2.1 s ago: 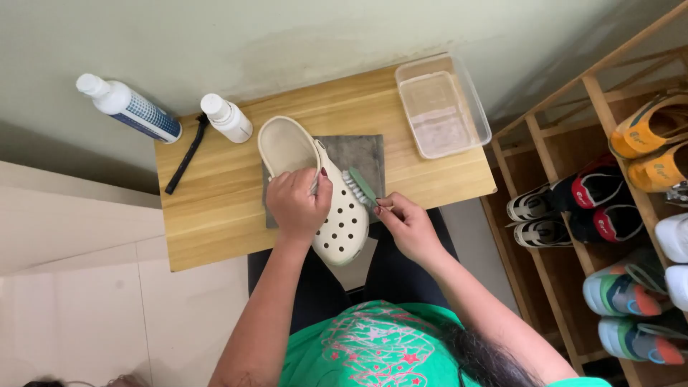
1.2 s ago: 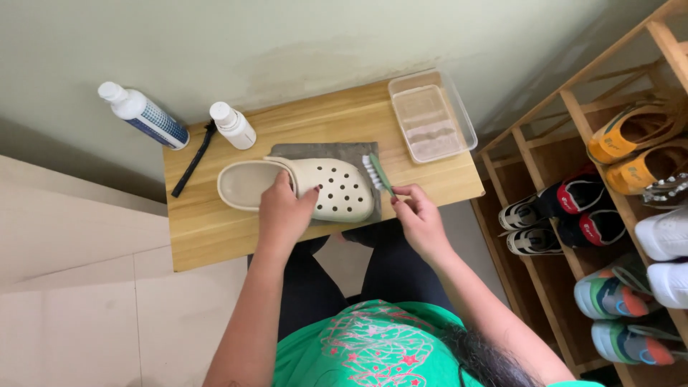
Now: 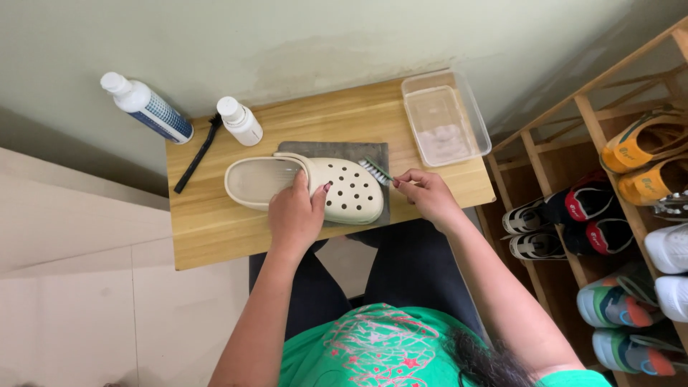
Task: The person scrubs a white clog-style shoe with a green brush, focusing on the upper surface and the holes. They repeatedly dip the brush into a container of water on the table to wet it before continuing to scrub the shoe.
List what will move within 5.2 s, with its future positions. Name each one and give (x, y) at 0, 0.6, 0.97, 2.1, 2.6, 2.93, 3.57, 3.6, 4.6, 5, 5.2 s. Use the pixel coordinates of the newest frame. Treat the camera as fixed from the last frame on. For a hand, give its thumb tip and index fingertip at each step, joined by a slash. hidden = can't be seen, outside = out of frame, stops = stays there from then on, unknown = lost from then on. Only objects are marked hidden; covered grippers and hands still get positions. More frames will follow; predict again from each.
white clog shoe: (306, 188) (306, 186) (306, 187) (302, 197) (301, 198) (300, 197) (300, 199) (301, 199) (300, 201) (305, 200) (317, 187)
green scrub brush: (382, 175) (380, 172) (378, 168) (356, 184) (353, 181) (346, 180) (363, 189) (363, 185) (358, 190) (371, 187) (383, 179)
left hand: (327, 188)/(305, 174) (325, 185)/(303, 172) (325, 185)/(303, 173) (309, 209)/(307, 183) (311, 210)/(307, 189) (311, 208)/(305, 187) (307, 216)/(304, 196) (307, 216)/(304, 196) (307, 217)/(300, 200) (313, 213)/(310, 202) (321, 193)/(314, 194)
right hand: (401, 181)/(394, 182) (398, 185)/(393, 184) (394, 178)/(387, 176) (374, 193)/(368, 190) (370, 188)/(364, 189) (364, 188)/(358, 186) (377, 196)/(372, 195) (378, 195)/(372, 193) (374, 199)/(367, 195) (390, 198)/(382, 191) (402, 195)/(393, 188)

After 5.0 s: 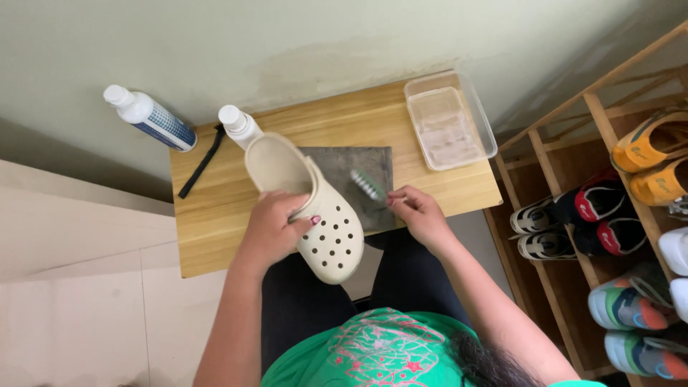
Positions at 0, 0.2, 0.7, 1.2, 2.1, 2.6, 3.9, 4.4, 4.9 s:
white clog shoe: (306, 207) (318, 194) stops
green scrub brush: (373, 191) (385, 184) (352, 181) (356, 188) (365, 214) (354, 207) (357, 193) (358, 204) (361, 215)
left hand: (314, 221)/(311, 209) (322, 200)/(315, 201) (330, 180)/(318, 188) stops
right hand: (392, 203)/(384, 195) (405, 200)/(395, 192) (366, 197)/(359, 189) (369, 206)/(364, 205) (379, 238)/(373, 229) (373, 229)/(367, 222) (372, 213)/(366, 205) (374, 224)/(367, 216) (375, 238)/(369, 230)

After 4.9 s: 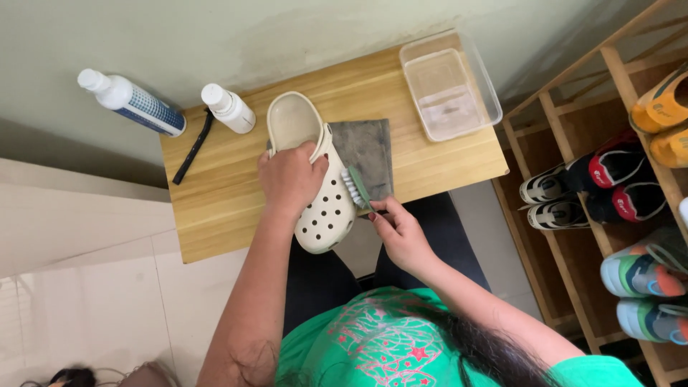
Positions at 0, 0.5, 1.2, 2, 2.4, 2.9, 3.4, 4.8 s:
green scrub brush: (361, 195) (364, 205) (363, 210) (352, 164) (350, 166) (355, 173) (363, 187) (358, 177)
right hand: (376, 218)/(370, 209) (379, 233)/(372, 222) (377, 240)/(373, 235) (365, 182)/(361, 180) (364, 189)/(360, 185) (369, 194)/(366, 189) (377, 208)/(372, 204) (368, 197)/(365, 194)

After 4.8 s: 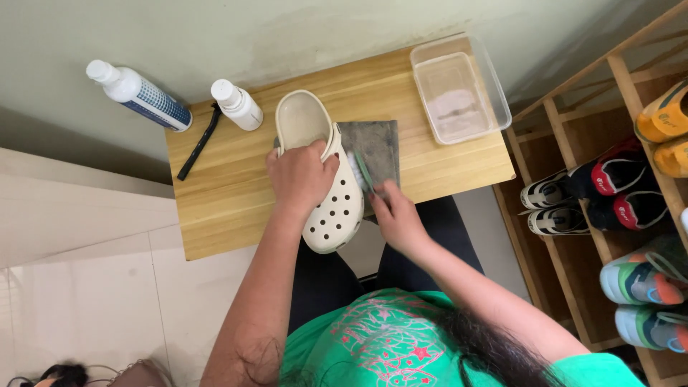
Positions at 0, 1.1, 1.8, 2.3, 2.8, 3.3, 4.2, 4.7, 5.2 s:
green scrub brush: (364, 177) (352, 157) (354, 185) (353, 183) (348, 188) (348, 185) (354, 156) (352, 149) (370, 188)
right hand: (375, 198)/(371, 195) (358, 169)/(357, 165) (363, 211)/(361, 202) (361, 213)/(363, 208) (358, 219)/(354, 213) (359, 214)/(355, 207) (362, 171)/(360, 170) (359, 161)/(356, 159) (381, 204)/(373, 204)

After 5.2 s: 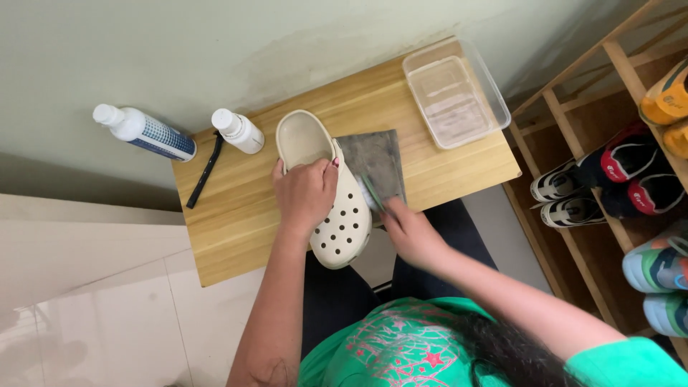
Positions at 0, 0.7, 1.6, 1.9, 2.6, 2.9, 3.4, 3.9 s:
green scrub brush: (374, 199) (372, 195) (381, 236) (368, 193) (381, 220) (366, 186) stops
right hand: (386, 214)/(378, 214) (383, 215)/(379, 216) (391, 264)/(387, 259) (380, 215)/(374, 209) (393, 245)/(386, 237) (379, 206)/(373, 201) (379, 208)/(376, 206) (378, 214)/(379, 215)

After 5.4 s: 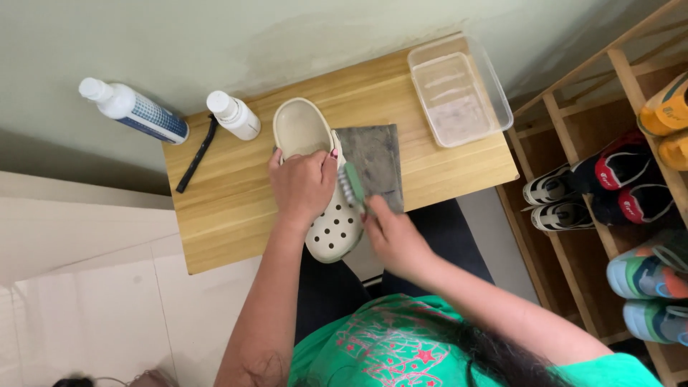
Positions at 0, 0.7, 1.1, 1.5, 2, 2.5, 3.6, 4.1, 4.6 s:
green scrub brush: (355, 190) (352, 170) (351, 166) (353, 184) (363, 199) (357, 218) (348, 214) (350, 220) (366, 192)
right hand: (368, 221)/(363, 213) (359, 185)/(354, 182) (359, 183)/(353, 179) (363, 210)/(360, 207) (378, 224)/(374, 220) (376, 249)/(368, 226) (376, 234)/(359, 221) (376, 246)/(360, 230) (389, 217)/(377, 202)

